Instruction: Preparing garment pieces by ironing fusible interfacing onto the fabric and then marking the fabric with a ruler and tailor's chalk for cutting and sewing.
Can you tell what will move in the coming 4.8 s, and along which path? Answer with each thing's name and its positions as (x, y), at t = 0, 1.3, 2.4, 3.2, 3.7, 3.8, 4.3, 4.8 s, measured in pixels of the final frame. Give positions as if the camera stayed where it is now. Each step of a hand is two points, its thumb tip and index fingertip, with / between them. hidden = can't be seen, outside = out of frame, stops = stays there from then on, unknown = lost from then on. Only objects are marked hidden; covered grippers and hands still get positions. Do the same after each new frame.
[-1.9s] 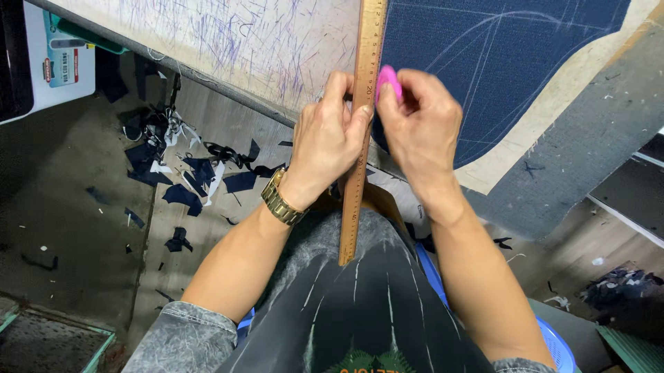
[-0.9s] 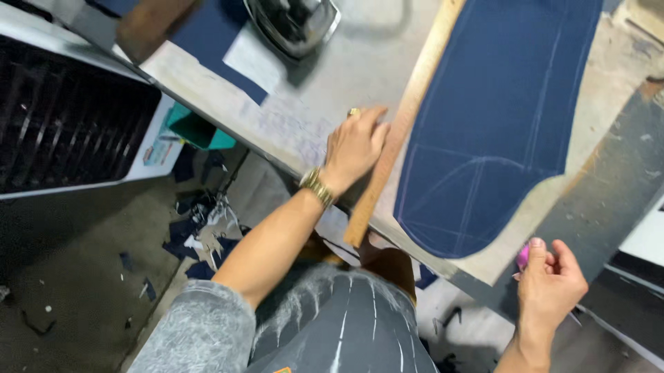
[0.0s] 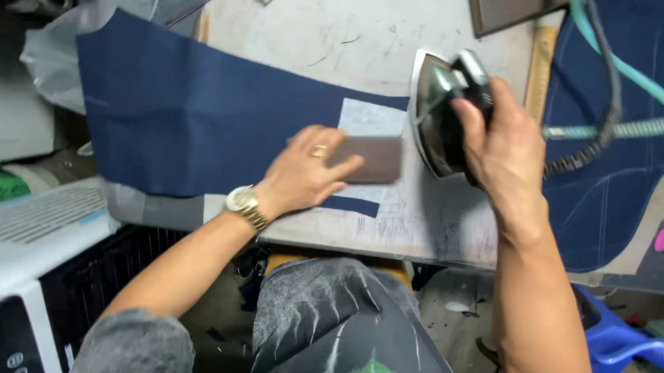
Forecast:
long wooden ruler: (536, 104) (536, 104) (536, 104) (500, 168) (526, 117) (546, 100) (493, 102) (592, 153)
navy fabric piece with chalk lines: (612, 114) (612, 114) (612, 114) (612, 114) (650, 145) (661, 149) (628, 162) outside
steam iron with hose: (451, 114) (353, 155) (351, 148) (352, 158) stops
dark wooden pressing block: (353, 160) (239, 166) (244, 172) (289, 205) stops
left hand: (344, 178)/(355, 148) (261, 192)/(239, 172) (268, 208)/(250, 196) (536, 210)/(513, 210) (562, 158)/(546, 168) (580, 136)/(565, 147) (534, 135)/(520, 145) (623, 186)/(617, 172)
right hand: (456, 102)/(472, 88) (305, 177)/(347, 169) (318, 179)/(349, 157) (617, 249)/(631, 242) (563, 253)/(572, 251) (579, 249)/(577, 258) (543, 258)/(543, 245) (660, 246)/outside

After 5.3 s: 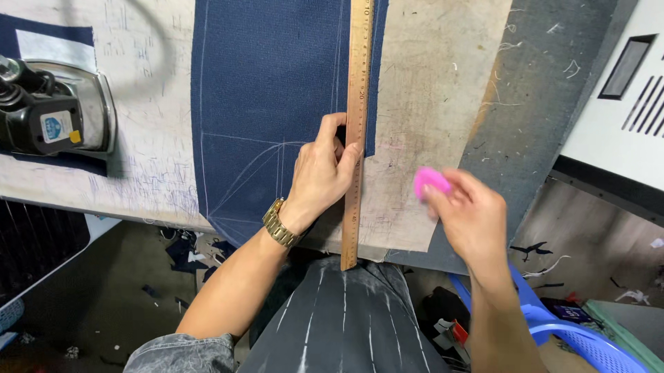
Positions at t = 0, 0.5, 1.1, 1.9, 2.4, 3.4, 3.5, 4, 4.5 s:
long wooden ruler: (357, 109) (356, 112) (356, 112) (356, 116) (355, 122) (354, 131) (335, 134) (230, 124) (256, 86)
pink tailor's chalk: (431, 183) (384, 82) (379, 80) (376, 105) (376, 104) (384, 173) (398, 167) (426, 152) (426, 152)
navy fabric piece with chalk lines: (275, 73) (275, 73) (275, 73) (275, 73) (275, 73) (275, 73) (275, 73) (275, 73) (297, 41)
left hand: (354, 146)/(351, 121) (353, 144)/(349, 121) (354, 145)/(349, 119) (354, 144)/(349, 122) (354, 154)/(348, 130) (350, 165)/(346, 140) (331, 166)/(325, 139) (224, 183)/(222, 163) (252, 168)/(253, 150)
right hand: (424, 192)/(438, 173) (380, 80)/(381, 78) (377, 75)/(375, 81) (374, 102)/(375, 108) (374, 100)/(375, 109) (384, 177)/(388, 168) (397, 170)/(400, 159) (397, 35)/(430, 6) outside

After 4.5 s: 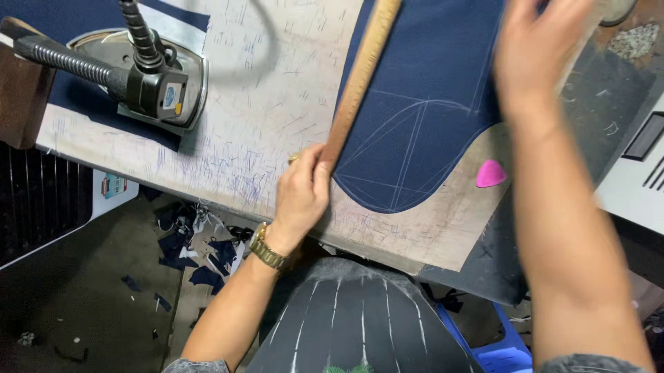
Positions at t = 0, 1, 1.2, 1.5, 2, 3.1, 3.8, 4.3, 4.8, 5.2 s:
long wooden ruler: (353, 93) (403, 144) (402, 148) (402, 149) (401, 151) (399, 153) (401, 150) (358, 111) stops
pink tailor's chalk: (491, 174) (458, 179) (438, 175) (436, 173) (423, 162) (420, 155) (395, 227) (443, 227) stops
steam iron with hose: (140, 81) (140, 81) (140, 81) (140, 81) (140, 81) (140, 81) (140, 81) (140, 81) (149, 66) (247, 100)
dark wooden pressing block: (21, 91) (21, 91) (21, 91) (21, 91) (21, 91) (21, 91) (21, 91) (21, 91) (22, 64) (141, 105)
left hand: (326, 166)/(330, 150) (392, 185)/(392, 171) (392, 185)/(393, 171) unknown
right hand: (475, 36)/(482, 24) (452, 182)/(457, 171) (433, 177)/(443, 168) (432, 173)/(441, 164) (422, 164)/(432, 154) (420, 153)/(418, 154) (396, 228)/(397, 222) (434, 207)/(455, 197) (1, 55)/(46, 39) (155, 63)/(194, 60)

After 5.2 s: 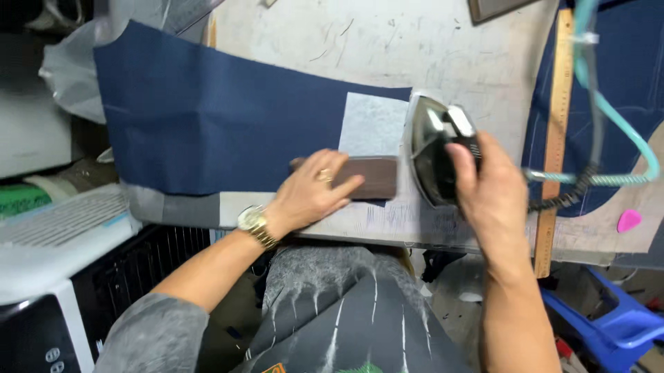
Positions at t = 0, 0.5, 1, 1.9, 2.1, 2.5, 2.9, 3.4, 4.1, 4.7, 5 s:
long wooden ruler: (555, 140) (555, 140) (555, 140) (555, 136) (546, 145) outside outside stops
navy fabric piece with chalk lines: (612, 93) (612, 93) (612, 93) (612, 93) (612, 93) (612, 93) (642, 54) outside (640, 102) outside outside
steam iron with hose: (444, 150) (399, 156) (361, 168) (353, 189) stops
dark wooden pressing block: (351, 177) (292, 76) (270, 111) (258, 115) stops
left hand: (347, 192)/(354, 166) (297, 112)/(292, 78) (276, 139)/(265, 116) (408, 243)/(416, 246) (524, 207)/(527, 205) (578, 67)/(552, 43) (591, 94)/(578, 91) outside (618, 127)/(627, 107) (552, 182)/(527, 167) (566, 122)/(571, 106)
right hand: (448, 148)/(461, 135) (395, 164)/(416, 148) (325, 197)/(361, 185) (528, 249)/(561, 252) (542, 258)/(554, 263) outside (613, 186)/outside (599, 176)/(614, 187) (638, 183)/(631, 179) (613, 207)/(611, 190) (604, 206)/(615, 192)

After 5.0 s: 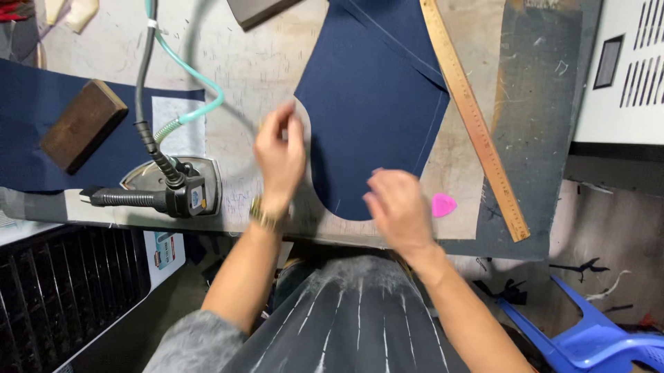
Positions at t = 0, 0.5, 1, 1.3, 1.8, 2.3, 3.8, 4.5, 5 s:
long wooden ruler: (472, 119) (467, 108) (331, 142) (299, 180) (336, 184) (339, 187) (410, 159) (541, 159) (541, 159)
pink tailor's chalk: (443, 205) (443, 205) (443, 205) (444, 203) (371, 209) (355, 195) (482, 198) (546, 204) (546, 204)
navy fabric piece with chalk lines: (371, 93) (371, 93) (371, 93) (371, 93) (371, 93) (371, 93) (371, 93) (408, 105) (464, 274)
left hand: (293, 114)/(292, 99) (360, 91)/(366, 80) (348, 160)/(351, 151) (306, 199)/(305, 201) (325, 209)/(327, 195) (325, 207)/(329, 193) (395, 178)/(394, 163) outside (422, 88)/(417, 85)
right hand: (373, 193)/(377, 179) (493, 201)/(516, 192) (400, 233)/(410, 234) (432, 207)/(459, 200) (370, 210)/(380, 206) (356, 197)/(365, 190) (479, 200)/(490, 197) (429, 127)/(469, 104) (454, 321)/(487, 323)

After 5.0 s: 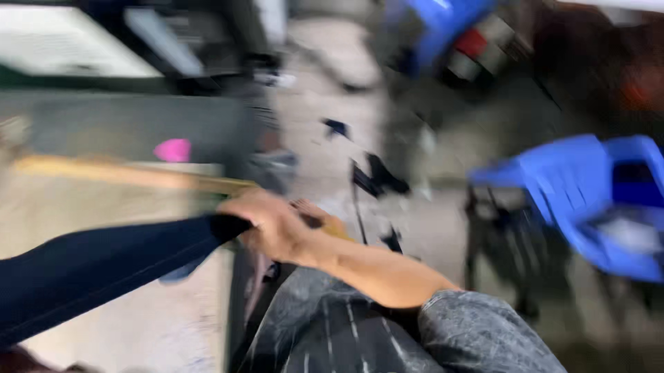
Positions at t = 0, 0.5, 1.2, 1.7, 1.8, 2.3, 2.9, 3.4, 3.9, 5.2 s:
navy fabric piece with chalk lines: (104, 269) (586, 301) (650, 246) hidden hidden hidden hidden hidden hidden hidden
steam iron with hose: outside outside outside outside outside outside outside (115, 303) (62, 291) (1, 269)
left hand: (56, 256)/(53, 260) (514, 227)/(506, 242) (591, 277)/(588, 267) (404, 367)/(397, 358) outside outside outside outside outside outside
right hand: (237, 228)/(217, 209) (659, 362)/outside (647, 257)/(655, 265) (552, 308)/(540, 290) outside/(509, 348) outside outside (77, 319)/(92, 295) (31, 294)/(8, 280) (109, 352)/(123, 309)

